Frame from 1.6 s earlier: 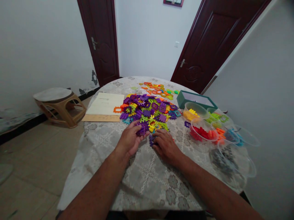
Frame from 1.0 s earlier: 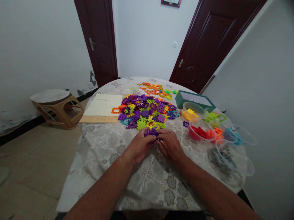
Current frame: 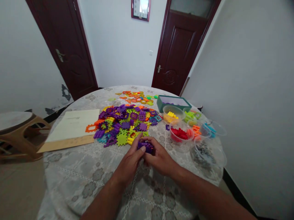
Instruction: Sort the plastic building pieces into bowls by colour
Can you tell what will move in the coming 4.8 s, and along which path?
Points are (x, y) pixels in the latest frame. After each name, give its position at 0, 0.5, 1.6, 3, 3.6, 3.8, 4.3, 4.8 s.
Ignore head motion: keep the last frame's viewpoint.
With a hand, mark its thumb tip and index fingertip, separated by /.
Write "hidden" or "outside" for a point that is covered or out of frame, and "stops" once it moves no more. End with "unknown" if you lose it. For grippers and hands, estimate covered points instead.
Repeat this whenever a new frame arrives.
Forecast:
bunch of purple building pieces: (146, 147) (175, 119) hidden hidden hidden hidden hidden hidden
solid orange toothed tile: hidden (151, 148) (151, 148) (138, 144) (125, 136) (122, 136) (134, 140) (167, 126)
left hand: (144, 147)/(143, 136) (140, 139)/(140, 136) (129, 131)/(128, 131) (136, 144)/(137, 146) (126, 138)/(127, 133) (124, 135)/(123, 134) (137, 138)/(136, 137) (136, 137)/(135, 138)
right hand: (141, 154)/(141, 141) (175, 122)/(172, 115) (176, 94)/(176, 89) (142, 143)/(143, 142) (150, 135)/(148, 135) (154, 132)/(151, 131) (147, 137)/(145, 133) (173, 125)/(171, 125)

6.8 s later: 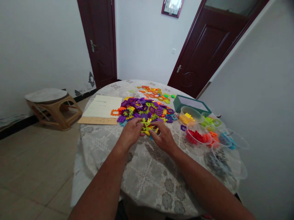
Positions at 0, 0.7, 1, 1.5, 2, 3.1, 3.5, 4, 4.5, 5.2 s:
bunch of lime green building pieces: (146, 125) (141, 127) (143, 128) (125, 119) (130, 123) (138, 126) (118, 118) (123, 120) (136, 125) (150, 132)
left hand: (144, 124)/(146, 120) (141, 122)/(138, 118) (146, 128)/(146, 123) (128, 119)/(126, 114) (135, 121)/(131, 118) (141, 127)/(140, 120) (120, 117)/(114, 112) (126, 120)/(123, 113) (139, 123)/(137, 118) (152, 132)/(151, 126)
right hand: (151, 130)/(150, 125) (155, 125)/(156, 122) (149, 129)/(148, 127) (142, 136)/(140, 130) (155, 128)/(155, 127) (150, 128)/(149, 126) (139, 132)/(135, 124) (157, 143)/(151, 139) (163, 131)/(162, 133) (154, 132)/(155, 133)

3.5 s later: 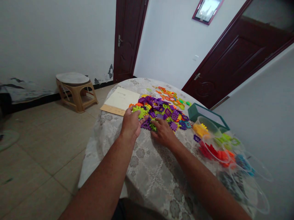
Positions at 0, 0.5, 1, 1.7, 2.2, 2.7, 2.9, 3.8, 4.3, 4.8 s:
bunch of lime green building pieces: (140, 112) (144, 115) (156, 123) (169, 133) (162, 125) (166, 131) (170, 133) (162, 127) (168, 132) (172, 129)
left hand: (142, 112)/(137, 106) (147, 115)/(144, 109) (158, 122)/(156, 117) (170, 134)/(168, 127) (161, 126)/(159, 116) (164, 125)/(163, 124) (169, 130)/(167, 127) (161, 124)/(161, 121) (170, 133)/(167, 126) (172, 134)/(170, 122)
right hand: (153, 131)/(151, 122) (170, 146)/(165, 140) (178, 136)/(176, 137) (171, 134)/(170, 136) (172, 148)/(171, 143) (181, 134)/(178, 134) (171, 139)/(168, 135) (174, 136)/(172, 134) (169, 139)/(167, 137) (166, 135)/(168, 127)

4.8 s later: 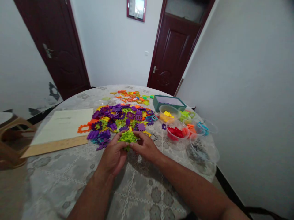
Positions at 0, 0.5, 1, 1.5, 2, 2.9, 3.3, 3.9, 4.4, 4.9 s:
bunch of lime green building pieces: (129, 138) (142, 132) (194, 108) (189, 116) stops
yellow toothed frame: hidden hidden (146, 135) (146, 135) (146, 135) (145, 137) (141, 141) (147, 136) (151, 132) (149, 135)
dark purple toothed frame: hidden hidden hidden hidden hidden hidden (111, 143) (128, 152) (125, 156) (128, 148)
left hand: (131, 143)/(128, 130) (132, 136)/(131, 129) (128, 135)/(127, 132) (124, 133)/(121, 131) (115, 132)/(113, 129) (101, 143)/(99, 134) (113, 147)/(111, 138) (129, 157)/(134, 143) (119, 165)/(122, 148) (126, 154)/(122, 148)
right hand: (129, 145)/(131, 135) (139, 140)/(141, 133) (191, 112)/(194, 109) (193, 114)/(196, 115) (196, 113)/(196, 112) (146, 144)/(145, 137) (144, 146)/(142, 142) (151, 138)/(147, 132) (153, 134)/(152, 129) (152, 136)/(151, 130)

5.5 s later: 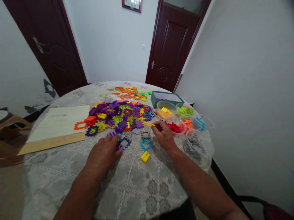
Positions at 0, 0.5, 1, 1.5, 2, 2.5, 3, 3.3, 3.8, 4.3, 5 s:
yellow toothed frame: (149, 124) (167, 104) (163, 113) hidden hidden hidden hidden hidden hidden hidden hidden
light blue toothed frame: (146, 145) (146, 145) (145, 146) (146, 140) (202, 115) (199, 119) (195, 125) hidden hidden hidden hidden
dark purple toothed frame: (124, 143) (124, 143) (124, 143) (124, 143) (124, 143) (124, 143) (124, 143) (124, 143) (124, 143) (121, 142) (94, 141)
bunch of purple blocks and tiles: (112, 134) (112, 134) (112, 134) (112, 134) (112, 134) (112, 134) (112, 134) (110, 137) (112, 132) (93, 140) (89, 142)
left hand: (119, 149)/(119, 140) (119, 149)/(118, 144) (120, 148)/(121, 142) (123, 148)/(124, 142) (121, 150)/(124, 138) (123, 151)/(125, 136) (125, 149)/(123, 135) (124, 148)/(126, 136) (118, 138)/(117, 128) (103, 138)/(102, 132) (106, 139)/(105, 131)
right hand: (153, 127)/(152, 126) (172, 105)/(171, 105) (149, 142)/(150, 142) (150, 139)/(150, 139) (204, 115)/(203, 115) (181, 120)/(180, 119) (136, 141)/(133, 142) (139, 140)/(137, 142) (137, 141)/(132, 138) (127, 146)/(125, 145) (108, 141)/(104, 139)

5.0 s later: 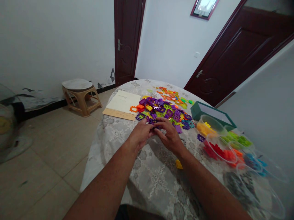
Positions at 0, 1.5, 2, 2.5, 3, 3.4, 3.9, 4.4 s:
bunch of purple blocks and tiles: (150, 123) (146, 119) (148, 122) (153, 122) (159, 125) (181, 132) (232, 110) (224, 109)
left hand: (157, 126)/(157, 119) (148, 119)/(147, 115) (147, 117)/(146, 116) (160, 127)/(158, 121) (163, 130)/(160, 116) (176, 143)/(174, 122) (172, 136)/(170, 131) (170, 135)/(169, 132)
right hand: (157, 129)/(155, 125) (156, 128)/(154, 121) (158, 126)/(158, 124) (157, 125)/(158, 121) (159, 128)/(156, 122) (173, 137)/(172, 129) (219, 115)/(223, 112) unknown

